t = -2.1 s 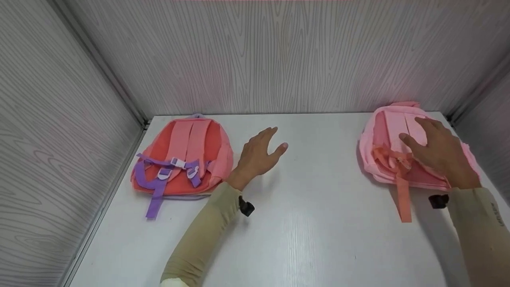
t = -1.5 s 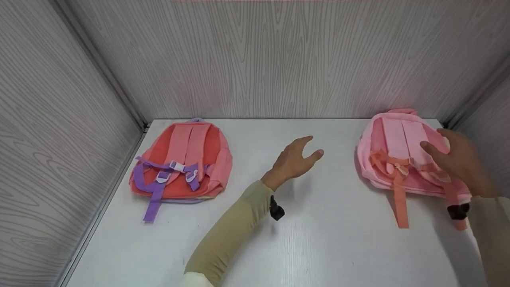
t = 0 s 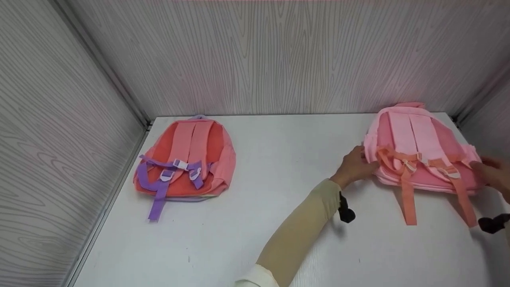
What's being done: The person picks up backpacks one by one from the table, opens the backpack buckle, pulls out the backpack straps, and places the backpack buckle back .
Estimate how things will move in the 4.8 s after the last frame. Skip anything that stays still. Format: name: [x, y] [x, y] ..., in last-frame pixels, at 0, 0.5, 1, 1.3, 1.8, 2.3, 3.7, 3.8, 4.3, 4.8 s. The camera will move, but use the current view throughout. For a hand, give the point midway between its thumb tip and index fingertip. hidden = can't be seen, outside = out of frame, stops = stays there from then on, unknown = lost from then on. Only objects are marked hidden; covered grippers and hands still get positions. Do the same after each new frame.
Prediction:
light pink backpack with orange straps: [422, 149] [420, 150] [413, 153] [408, 155] [401, 156] [392, 157] [365, 160] [362, 161] [353, 164] [344, 165]
left hand: [371, 153] [372, 154] [366, 160] [362, 164] [355, 168] [345, 169] [317, 174] [314, 175] [305, 177] [295, 180]

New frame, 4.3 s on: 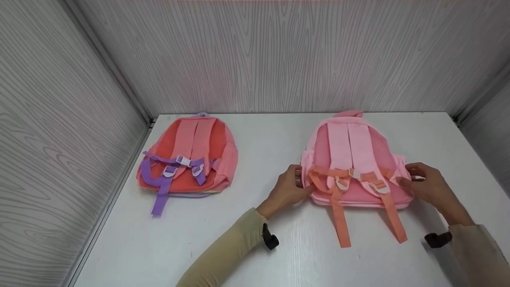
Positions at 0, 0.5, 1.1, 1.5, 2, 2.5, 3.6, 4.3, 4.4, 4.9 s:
light pink backpack with orange straps: [354, 162] [345, 163] [331, 166] [325, 168] [316, 171] [306, 175] stops
left hand: [305, 175] [296, 178] [283, 182] [277, 184] [266, 188] [255, 191] [269, 175] [295, 183] stops
right hand: [395, 170] [386, 170] [372, 175] [367, 177] [358, 181] [350, 186] [327, 175] [305, 184] [304, 186] [300, 189]

